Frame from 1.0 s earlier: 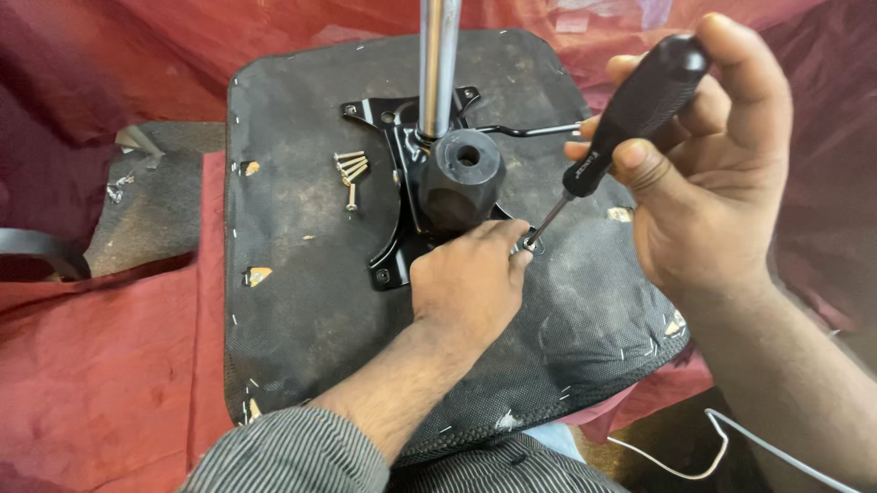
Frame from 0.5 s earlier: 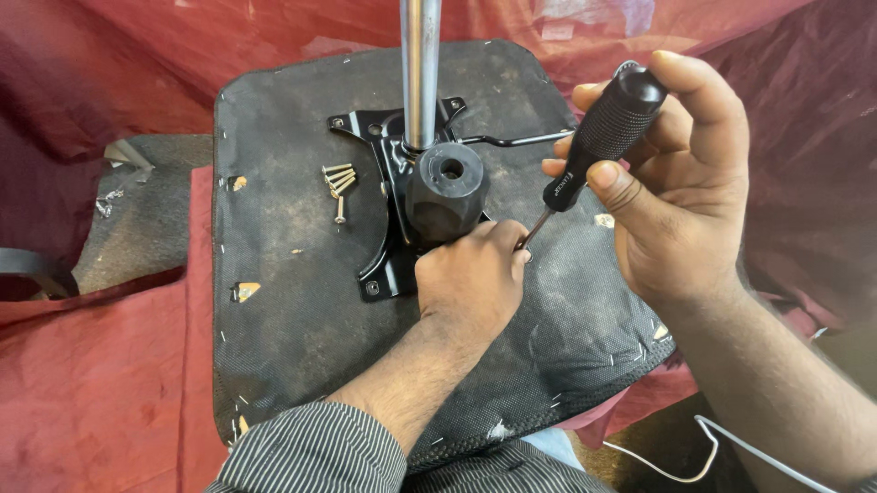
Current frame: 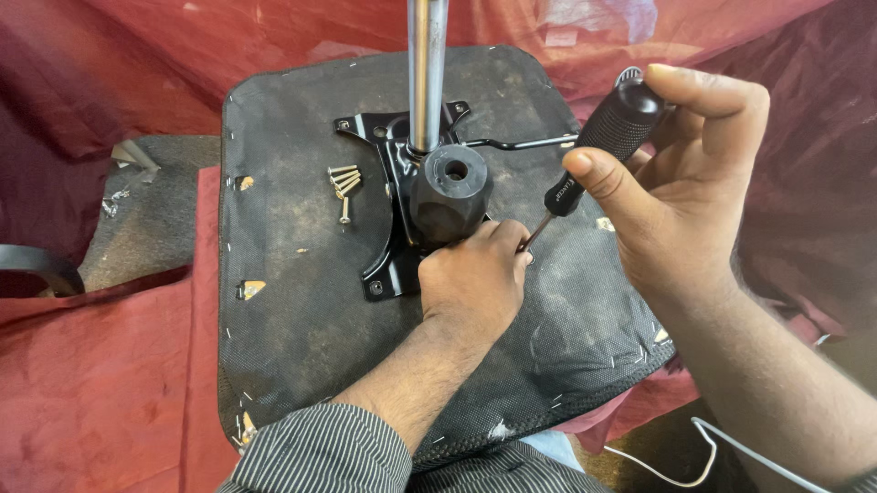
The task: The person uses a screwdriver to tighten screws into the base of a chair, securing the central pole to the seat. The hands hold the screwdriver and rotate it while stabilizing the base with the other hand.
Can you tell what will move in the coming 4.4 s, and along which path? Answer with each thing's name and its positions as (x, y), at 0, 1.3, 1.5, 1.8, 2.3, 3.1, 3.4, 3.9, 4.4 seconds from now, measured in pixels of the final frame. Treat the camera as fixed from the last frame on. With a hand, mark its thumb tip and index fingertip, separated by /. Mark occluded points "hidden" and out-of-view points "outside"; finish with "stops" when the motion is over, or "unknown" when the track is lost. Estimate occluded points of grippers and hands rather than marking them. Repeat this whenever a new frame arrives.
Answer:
black-handled screwdriver: (596, 153) (622, 164) (630, 154) (619, 162) (641, 140) (634, 155) (630, 136) (613, 150) (631, 134)
right hand: (576, 159)/(662, 95) (537, 233)/(541, 198) (541, 231)/(546, 206) (545, 231)/(549, 194) (548, 227)/(554, 203) (551, 234)/(554, 199) (552, 226)/(558, 195) (552, 228)/(552, 203) (546, 223)/(551, 206)

